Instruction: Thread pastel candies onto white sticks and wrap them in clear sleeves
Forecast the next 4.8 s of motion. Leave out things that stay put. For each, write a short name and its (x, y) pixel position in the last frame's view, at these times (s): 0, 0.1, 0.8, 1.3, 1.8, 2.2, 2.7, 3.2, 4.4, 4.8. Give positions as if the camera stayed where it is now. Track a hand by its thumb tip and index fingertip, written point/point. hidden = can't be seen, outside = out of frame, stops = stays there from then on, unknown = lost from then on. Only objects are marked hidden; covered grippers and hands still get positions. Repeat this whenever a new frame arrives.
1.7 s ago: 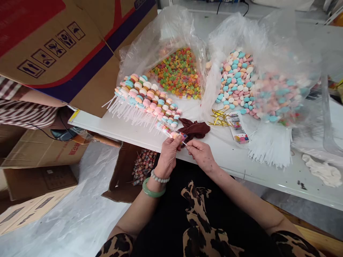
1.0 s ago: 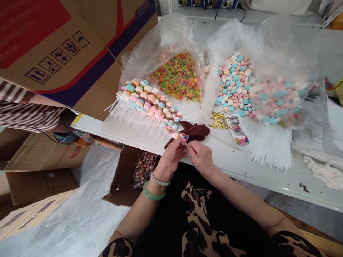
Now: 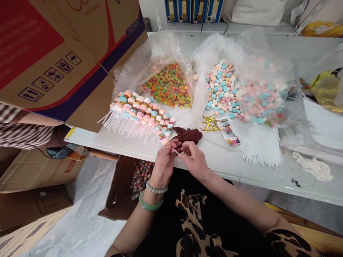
pastel candy skewer in clear sleeve: (167, 143) (166, 143) (179, 138) (176, 141) (178, 141) (188, 140) (186, 138) (188, 139) hidden hidden
gold twist tie: hidden hidden hidden hidden hidden (185, 150) (184, 148) (184, 148) (183, 159) (182, 160)
left hand: (173, 142)/(175, 149) (173, 141)/(176, 142) (183, 147)/(183, 154) (176, 149)/(177, 154) (177, 150)/(177, 154) (188, 149)/(184, 154) (186, 146)/(185, 152) (187, 149)/(185, 154) (192, 170)/(192, 169) (182, 187)/(183, 185)
right hand: (178, 153)/(178, 152) (176, 153)/(173, 151) (220, 129)/(215, 126) (223, 129)/(219, 126) (225, 138)/(219, 139) (192, 149)/(188, 151) (189, 150)/(184, 150) (190, 151)/(182, 151) unknown

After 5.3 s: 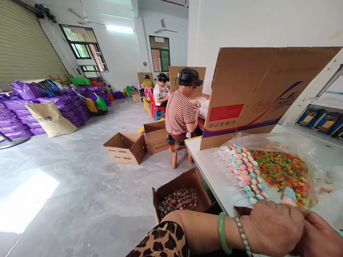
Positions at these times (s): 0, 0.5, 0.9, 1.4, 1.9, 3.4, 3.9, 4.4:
pastel candy skewer in clear sleeve: (289, 199) (260, 233) (222, 224) hidden hidden hidden hidden hidden
gold twist tie: (271, 238) (269, 235) (226, 230) hidden hidden hidden hidden hidden
clear printed sleeve: hidden hidden hidden outside outside (263, 214) (255, 211) (259, 222)
left hand: (295, 229)/(297, 216) (264, 244)/(260, 244) (218, 223)/(215, 222) (256, 221)/(250, 224) outside (267, 208)/(263, 216) (259, 200)/(252, 206) (259, 199)/(253, 205)

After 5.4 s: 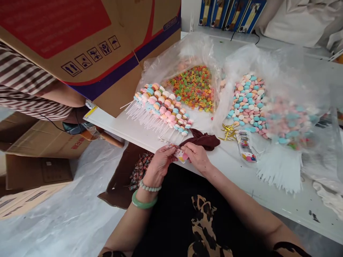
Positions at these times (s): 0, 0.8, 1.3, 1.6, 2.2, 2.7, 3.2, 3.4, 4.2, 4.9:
clear printed sleeve: (178, 152) (165, 142) (179, 140) (190, 139) (187, 138) (171, 132) (172, 132) (171, 133) (178, 136) (178, 136)
pastel candy skewer: hidden (195, 129) (196, 131) (204, 128) (199, 128) (197, 145) (197, 144) (195, 144) (196, 147) (193, 147)
left hand: (177, 147)/(176, 147) (170, 142)/(167, 142) (187, 138)/(184, 140) (199, 141)/(197, 142) (192, 136)/(190, 139) (170, 129)/(175, 131) (177, 132)/(177, 134) (179, 133)/(178, 136) (183, 137)/(183, 139) (188, 140)/(188, 142)
right hand: (184, 146)/(186, 152) (194, 138)/(196, 141) (197, 148)/(198, 150) (203, 144)/(205, 149) (202, 143)/(204, 148) (210, 159)/(209, 163) (210, 158)/(210, 162) (208, 159)/(208, 163) (209, 159)/(209, 162) (208, 157)/(205, 162)

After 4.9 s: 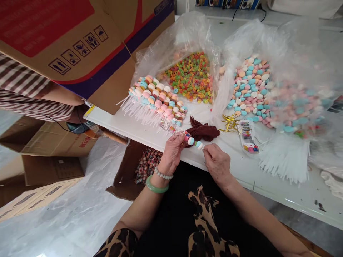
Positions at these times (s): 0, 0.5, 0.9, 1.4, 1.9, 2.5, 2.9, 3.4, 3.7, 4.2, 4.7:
clear printed sleeve: (175, 130) (177, 133) (181, 131) (188, 127) (182, 133) (189, 135) (187, 133) (190, 130) (184, 135) stops
pastel candy skewer: (191, 141) (191, 140) (190, 138) (193, 132) (190, 138) (190, 137) (190, 135) (191, 132) (186, 137) stops
left hand: (185, 133)/(186, 136) (187, 134)/(187, 137) (183, 132)/(187, 137) (196, 140)/(196, 138) (181, 127)/(180, 126) (191, 133)/(191, 130) (189, 134)/(187, 132) (193, 136)/(190, 134) (186, 131)/(187, 129) (190, 134)/(190, 132) (195, 135)/(192, 131)
right hand: (206, 150)/(204, 154) (203, 149)/(205, 152) (202, 149)/(202, 152) (202, 146)/(202, 148) (205, 146)/(202, 150) (197, 150)/(201, 151) (200, 145)/(198, 148) (199, 140)/(198, 144) (194, 144)/(194, 146) (197, 142)/(198, 147) (195, 141)/(197, 152)

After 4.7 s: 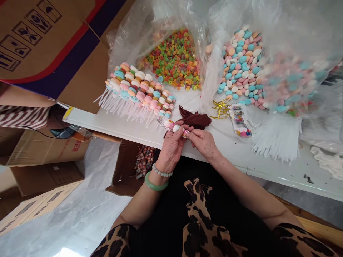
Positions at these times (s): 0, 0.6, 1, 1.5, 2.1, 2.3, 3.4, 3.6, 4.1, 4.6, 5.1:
clear printed sleeve: (175, 128) (174, 125) (178, 119) (183, 124) (176, 127) (172, 125) (174, 121) (177, 120) (204, 120) (189, 118) (193, 114)
pastel candy skewer: (177, 128) (174, 125) (178, 119) (183, 124) (176, 127) (174, 126) (175, 122) (178, 122) (202, 121) (188, 120) (192, 115)
left hand: (184, 126)/(181, 122) (183, 125)/(182, 122) (188, 131)/(187, 130) (193, 142)/(192, 144) (186, 128)/(188, 128) (187, 130)/(190, 129) (185, 125)/(187, 124) (189, 128)/(189, 125) (199, 135)/(197, 141) (184, 129)/(181, 136) (189, 127)/(187, 134)
right hand: (185, 133)/(189, 143) (188, 136)/(186, 140) (190, 132)/(188, 137) (193, 134)/(191, 138) (189, 131)/(193, 132) (189, 127)/(189, 131) (187, 129)/(185, 133) (186, 133)/(186, 142) (197, 126)/(200, 122) (224, 117)/(219, 120) (222, 115)/(217, 119)

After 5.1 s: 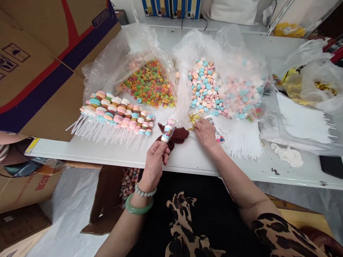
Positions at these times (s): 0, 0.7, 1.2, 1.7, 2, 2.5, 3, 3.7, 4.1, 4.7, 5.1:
clear printed sleeve: (168, 130) (163, 132) (168, 130) (170, 133) (172, 134) (175, 133) (174, 134) (181, 200) (171, 164) (126, 194) hidden
pastel candy skewer: (168, 131) (163, 133) (167, 131) (170, 134) (171, 135) (175, 134) (174, 136) (179, 198) (170, 164) (127, 193) hidden
gold twist tie: hidden (197, 120) (200, 120) (202, 124) (202, 124) (171, 145) (168, 146) (155, 152) (145, 157) hidden hidden
left hand: (166, 142)/(165, 150) (161, 143)/(159, 148) (166, 141)/(164, 148) (168, 143)/(167, 148) (170, 142)/(168, 147) (173, 144)/(172, 150) (173, 143)/(171, 151) (167, 180)/(160, 177) (144, 156)/(156, 159) (127, 190)/(126, 191) (152, 168)/(153, 164)
right hand: (197, 127)/(194, 130) (200, 125)/(196, 126) (202, 123)/(203, 123) (204, 128)/(204, 129) (206, 129)/(204, 128) (176, 143)/(174, 147) (175, 147)/(175, 150) (170, 174)/(171, 180) (151, 155)/(151, 166) (174, 155)/(170, 156) (216, 135)/(217, 133)

